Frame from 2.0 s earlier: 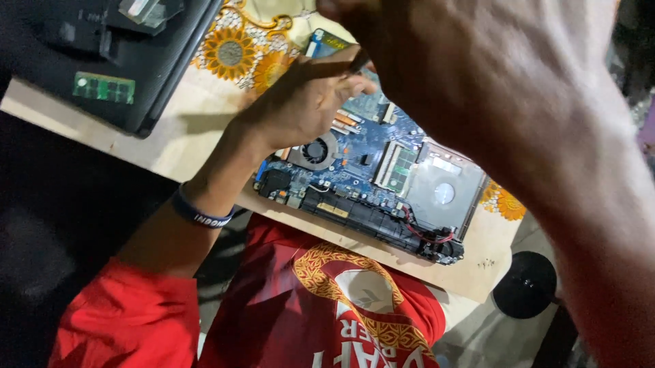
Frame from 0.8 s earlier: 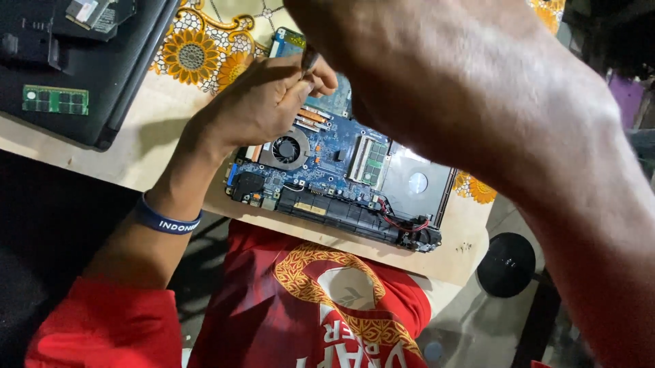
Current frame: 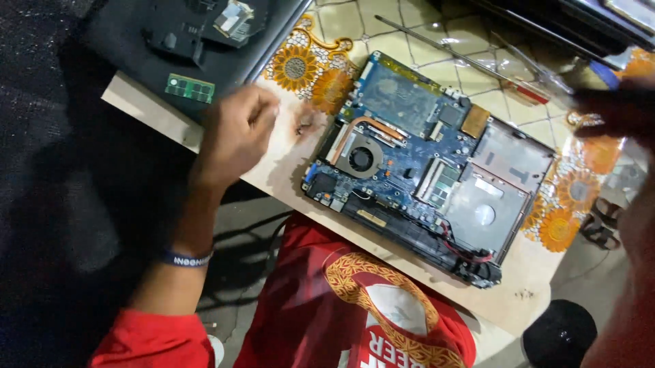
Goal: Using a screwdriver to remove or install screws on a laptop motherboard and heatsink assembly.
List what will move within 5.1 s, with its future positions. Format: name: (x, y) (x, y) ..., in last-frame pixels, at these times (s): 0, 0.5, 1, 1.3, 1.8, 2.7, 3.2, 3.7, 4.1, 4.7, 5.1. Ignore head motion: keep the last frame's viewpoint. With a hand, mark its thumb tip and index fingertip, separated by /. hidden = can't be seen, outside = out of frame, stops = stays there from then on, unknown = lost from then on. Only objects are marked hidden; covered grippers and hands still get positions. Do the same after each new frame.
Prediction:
black screwdriver with blue cap: (575, 98) (540, 255) (539, 272) (540, 275) (557, 263) (546, 239) (548, 243) (546, 242) (532, 247) (538, 209) (546, 191)
left hand: (272, 108)/(279, 112) (289, 128)/(297, 124) (289, 122)/(302, 122) (291, 133)/(288, 141) (312, 117)/(295, 136) (393, 168)/(400, 169) (399, 173)/(407, 176) (399, 169)/(405, 175) (398, 167)/(402, 176) (402, 166)/(410, 161) (405, 133)/(416, 137)
right hand: (651, 109)/(578, 97) (613, 282)/(597, 268) (607, 305)/(607, 296) (612, 307)/(607, 301) (636, 303)/(641, 296) (651, 293)/outside outside outside (631, 299)/(654, 303) (613, 232)/(617, 233) (621, 213)/(627, 208)

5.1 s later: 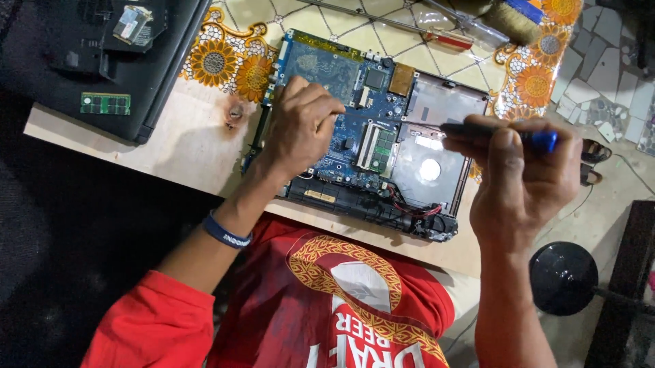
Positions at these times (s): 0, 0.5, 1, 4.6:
black screwdriver with blue cap: (444, 128) (408, 103) (391, 97) (367, 53)
left hand: (329, 105)/(341, 107) (330, 119)/(340, 113) (324, 112)/(341, 119) (363, 96)/(369, 103)
right hand: (509, 132)/(516, 127) (446, 88)/(458, 86) (419, 78)/(427, 69) (343, 61)/(389, 40)

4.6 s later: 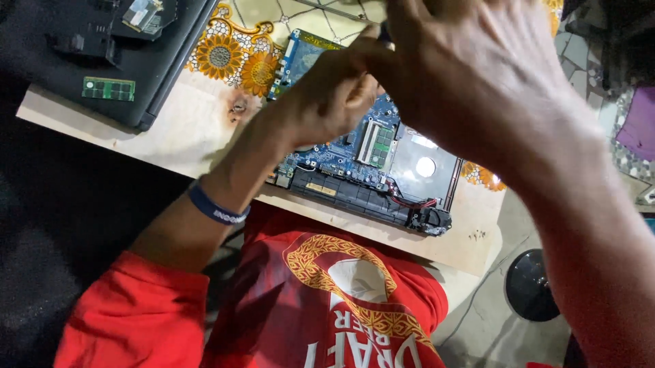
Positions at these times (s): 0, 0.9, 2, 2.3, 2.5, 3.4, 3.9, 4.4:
black screwdriver with blue cap: (382, 43) (378, 63) (378, 84) (365, 82) (355, 85) (379, 82) (408, 166) (464, 228)
left hand: (373, 87)/(378, 94) (387, 81)/(403, 46) (363, 96)/(385, 78) (358, 109)/(367, 97) (326, 103)/(343, 104) (210, 132)/(218, 123) (319, 169)/(323, 148) (390, 205)/(386, 207)
right hand: (364, 46)/(407, 28) (349, 12)/(435, 37) (375, 47)/(428, 62) (395, 60)/(379, 35) (371, 71)/(364, 64) (411, 70)/(404, 62) (453, 184)/(456, 168) (512, 242)/(501, 235)

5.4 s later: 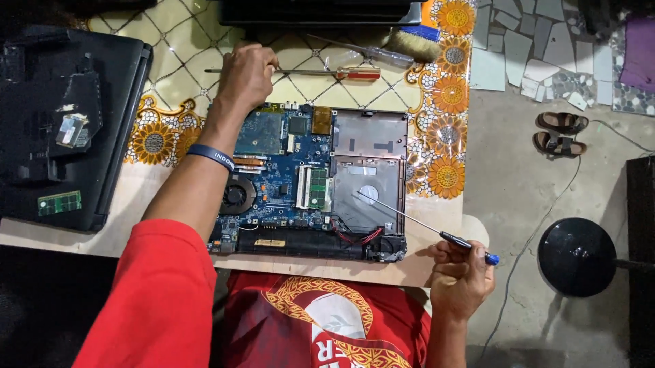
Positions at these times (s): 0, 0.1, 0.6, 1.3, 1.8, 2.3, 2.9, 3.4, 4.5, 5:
left hand: (269, 71)/(276, 66) (267, 68)/(275, 67) (266, 71)/(270, 70) (262, 78)/(266, 78) (261, 75)/(268, 79) (260, 78)/(268, 79) (264, 73)/(272, 72) stops

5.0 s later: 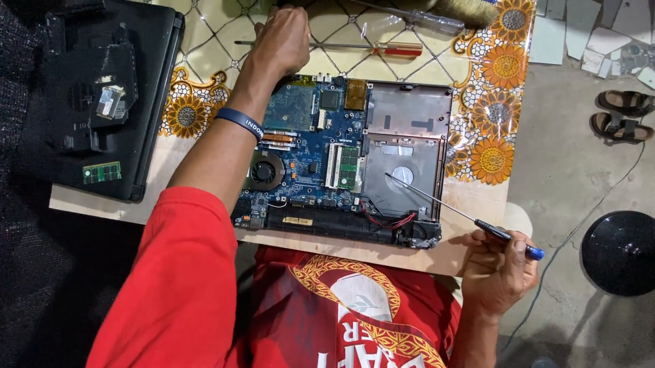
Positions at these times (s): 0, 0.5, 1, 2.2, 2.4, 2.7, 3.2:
black screwdriver with blue cap: (477, 223) (478, 222) (476, 224) (281, 135) (255, 132) (226, 130) (202, 130)
left hand: (297, 36)/(305, 38) (256, 126)/(253, 125) (256, 139)/(256, 138) (260, 137)/(255, 136) (260, 135)/(256, 135) (261, 137)/(255, 138) (251, 134)/(256, 139)
right hand: (520, 241)/(506, 234) (518, 240)/(505, 234) (515, 242)/(503, 236) (311, 128)/(318, 120) (279, 120)/(291, 116) (241, 114)/(250, 112) (208, 116)/(218, 109)

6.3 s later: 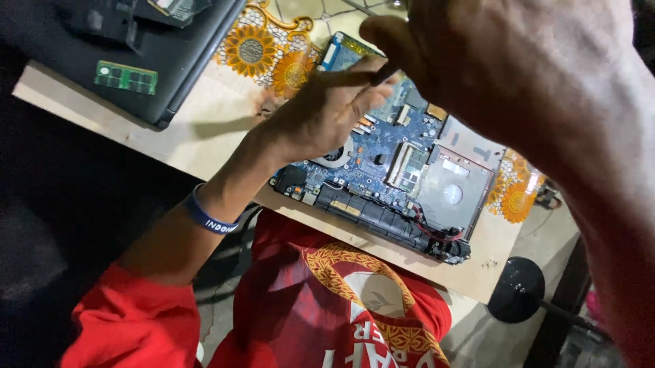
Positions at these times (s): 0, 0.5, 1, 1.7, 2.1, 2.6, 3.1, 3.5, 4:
black screwdriver with blue cap: (380, 78) (374, 78) (366, 73) (436, 83) (474, 89) (500, 104) (568, 144) (534, 202) (523, 201)
left hand: (384, 95)/(395, 76) (380, 91)/(378, 93) (363, 94)/(384, 83) (358, 98)/(378, 79) (334, 118)/(351, 102) (368, 126)/(379, 122) (372, 98)/(381, 94) (389, 27)/(394, 30) (388, 19)/(398, 20)

